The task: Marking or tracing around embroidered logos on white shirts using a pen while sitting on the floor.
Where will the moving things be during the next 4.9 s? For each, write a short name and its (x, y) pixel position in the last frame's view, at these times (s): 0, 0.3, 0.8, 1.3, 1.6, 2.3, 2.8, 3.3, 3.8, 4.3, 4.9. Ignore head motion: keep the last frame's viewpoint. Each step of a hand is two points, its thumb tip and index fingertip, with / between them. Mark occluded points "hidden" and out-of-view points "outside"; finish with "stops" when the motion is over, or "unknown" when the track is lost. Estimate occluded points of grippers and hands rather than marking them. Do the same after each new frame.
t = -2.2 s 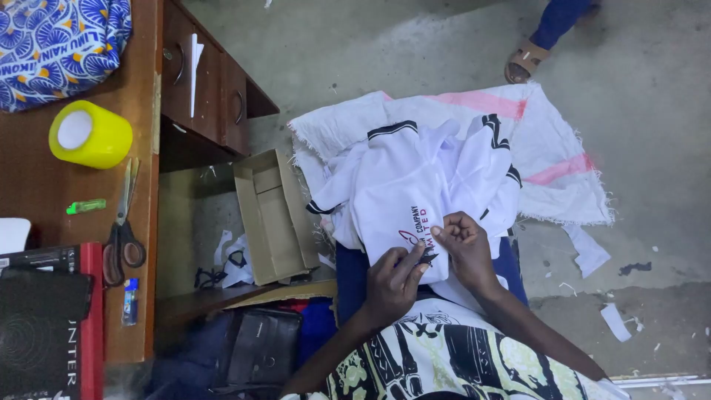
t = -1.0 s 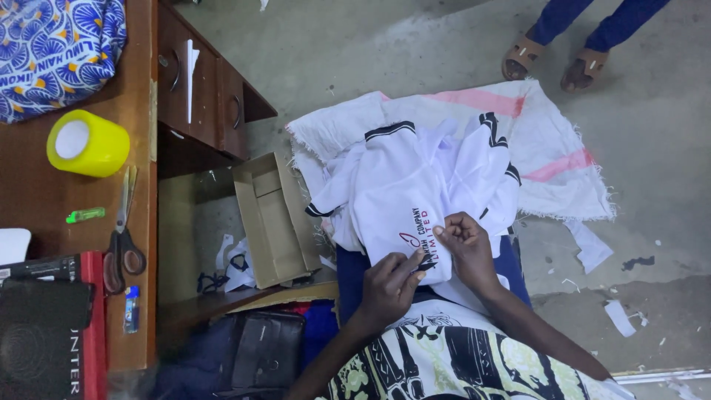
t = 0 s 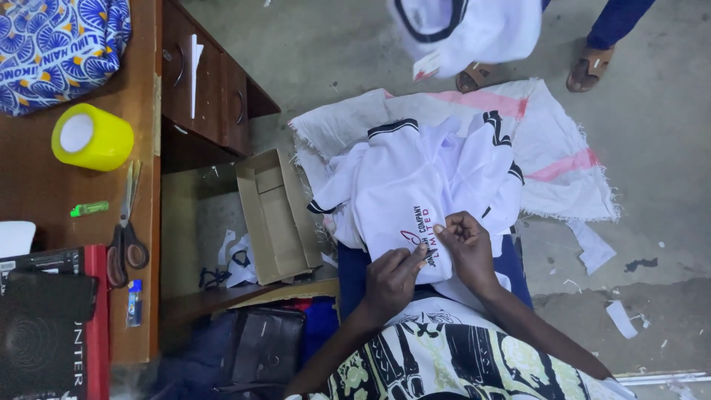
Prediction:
small blue and black thread snips: (422, 259) (401, 246) (377, 242) (427, 259) (430, 259) (432, 259) (431, 254) (429, 255) (428, 255) (425, 254) (422, 256)
left hand: (424, 262)/(428, 243) (410, 248)/(411, 228) (380, 233)/(366, 208) (429, 271)/(425, 246) (430, 270)/(428, 246) (433, 268)/(433, 243) (428, 265)/(430, 243) (428, 265)/(427, 242) (427, 266)/(428, 242) (424, 264)/(425, 240) (421, 265)/(422, 243)
right hand: (437, 228)/(443, 230) (431, 247)/(427, 245) (444, 228)/(436, 243) (439, 221)/(440, 240) (439, 222)/(446, 243) (439, 220)/(444, 242) (437, 222)/(443, 243) stops

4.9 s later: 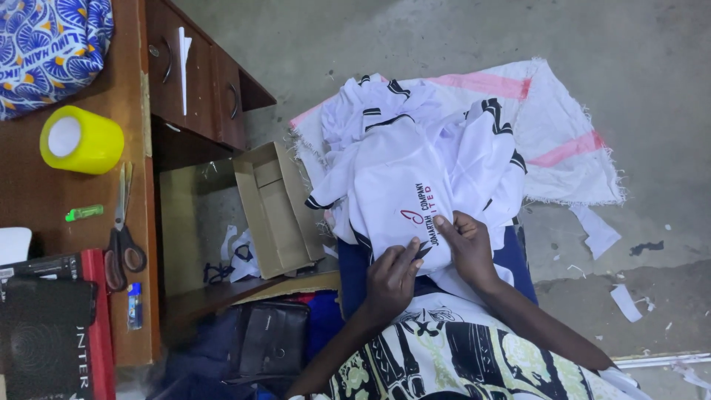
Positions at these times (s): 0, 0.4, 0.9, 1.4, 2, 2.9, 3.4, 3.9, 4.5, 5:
white polo shirt with embroidered logo: (397, 193) (401, 195) (398, 198) (363, 210) (372, 195) (356, 239) (349, 204) (398, 224) (405, 250) (405, 250)
white polo shirt with embroidered logo: (370, 102) (370, 102) (370, 102) (370, 102) (370, 102) (370, 102) (370, 102) (390, 128) (387, 124) (447, 245)
small blue and black thread snips: (420, 252) (422, 251) (422, 248) hidden hidden (133, 194) hidden hidden (345, 152) hidden
left hand: (420, 261)/(420, 239) (422, 259)/(424, 239) (421, 256)/(425, 237) (339, 182)/(322, 160) (415, 238)/(428, 219) (146, 205)/(120, 196) (403, 177)/(413, 161) (373, 157)/(380, 156) (354, 140)/(359, 136) (336, 296)/(343, 291)
right hand: (433, 216)/(436, 237) (432, 217)/(432, 232) (436, 216)/(436, 231) (474, 212)/(439, 218) (473, 216)/(439, 220) (478, 250)/(465, 235) (457, 245)/(458, 232) (395, 264)/(397, 225) (424, 206)/(430, 180) (484, 246)/(474, 238)

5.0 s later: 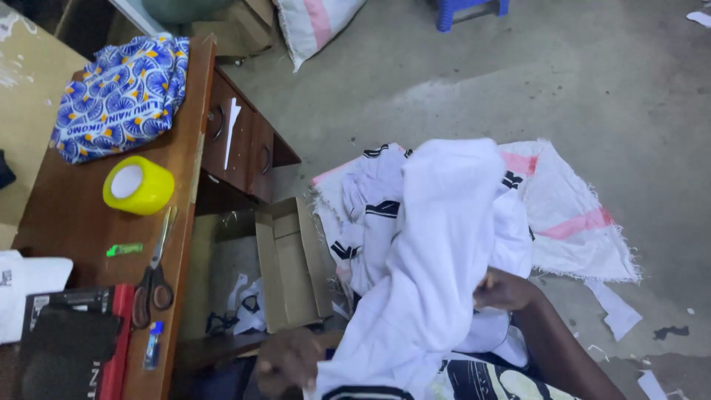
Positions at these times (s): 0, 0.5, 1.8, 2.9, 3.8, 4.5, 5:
white polo shirt with embroidered logo: (433, 261) (447, 245) (434, 233) (434, 230) (439, 228) stops
small blue and black thread snips: hidden hidden (419, 236) (441, 274) (449, 283) (441, 271) (442, 269)
left hand: (328, 304)/(336, 299) (439, 222)/(433, 209) (417, 245)/(422, 211) (441, 286)/(440, 260) (449, 290)/(454, 270) (441, 281)/(443, 260) (442, 282)/(441, 261)
right hand: (469, 267)/(460, 260) (479, 307)/(474, 309) (451, 267)/(446, 251) (463, 263)/(462, 263) (468, 257)/(466, 265) (464, 263)/(462, 264) (461, 264)/(460, 269)

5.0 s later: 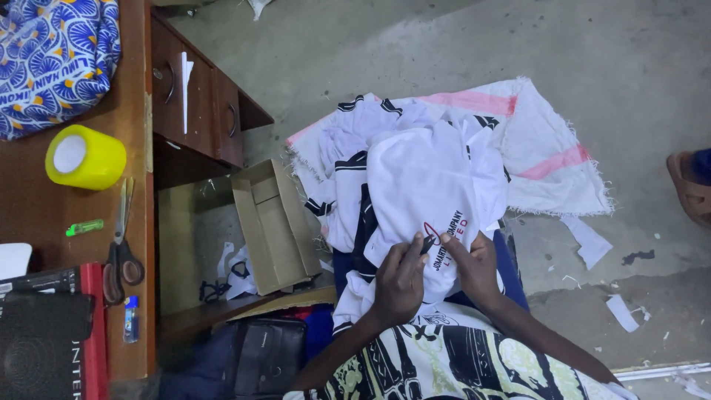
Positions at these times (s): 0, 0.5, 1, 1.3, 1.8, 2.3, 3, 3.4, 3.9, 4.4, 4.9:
small blue and black thread snips: (424, 244) (423, 245) (422, 246) (410, 240) (412, 239) (410, 236) (410, 234) (410, 233) (409, 234) (437, 274) (436, 265)
left hand: (425, 257)/(423, 236) (424, 257)/(421, 235) (422, 255)/(421, 233) (418, 247)/(424, 226) (417, 247)/(428, 230) (414, 242)/(426, 230) (412, 239)/(426, 229) (413, 238)/(426, 227) (416, 240)/(423, 220) (437, 285)/(438, 265) (436, 274)/(435, 253)

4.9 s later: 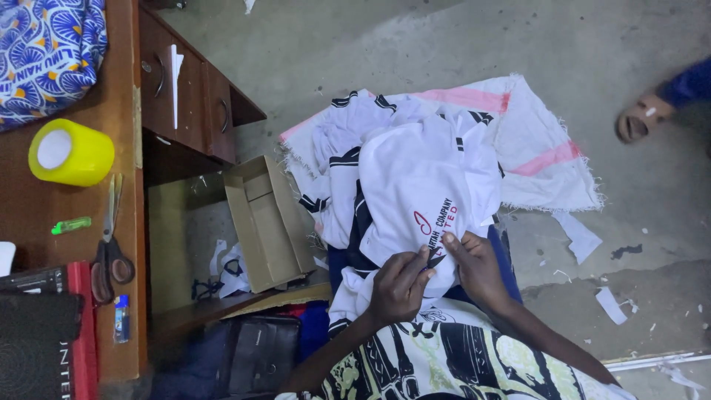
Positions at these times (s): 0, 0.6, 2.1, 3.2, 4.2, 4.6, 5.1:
small blue and black thread snips: (431, 260) (430, 258) (427, 254) (426, 254) (417, 253) stops
left hand: (431, 269)/(431, 248) (426, 269)/(428, 249) (425, 267)/(424, 245) (422, 264)/(424, 245) (425, 261)/(434, 241) (424, 257)/(430, 243) (422, 255)/(429, 242)

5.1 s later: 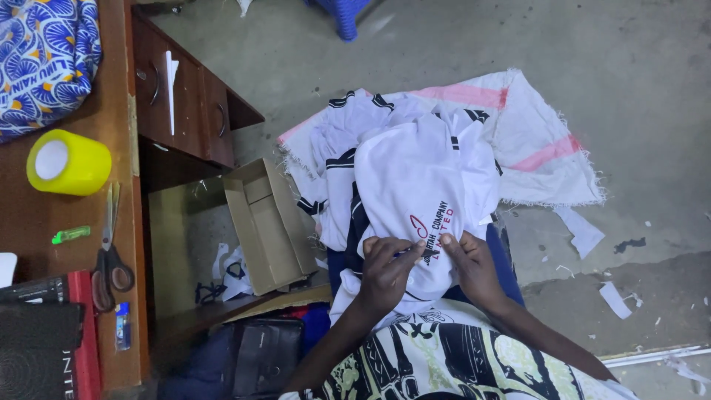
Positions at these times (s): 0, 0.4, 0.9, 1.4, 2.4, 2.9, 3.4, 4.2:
small blue and black thread snips: (410, 251) (413, 252) (413, 254) (417, 252) (420, 246) (425, 244) (422, 239) (417, 239)
left hand: (420, 255)/(426, 242) (422, 257)/(430, 240) (422, 259)/(429, 239) (425, 256)/(433, 245) (431, 251)/(435, 228) (432, 251)/(437, 231) (429, 243)/(433, 224) (424, 245)/(426, 223)
right hand: (446, 234)/(440, 253) (455, 235)/(443, 250) (451, 233)/(435, 245) (452, 230)/(433, 239) (463, 234)/(443, 241) (459, 226)/(448, 223) (452, 231)/(440, 227) (451, 235)/(445, 240)

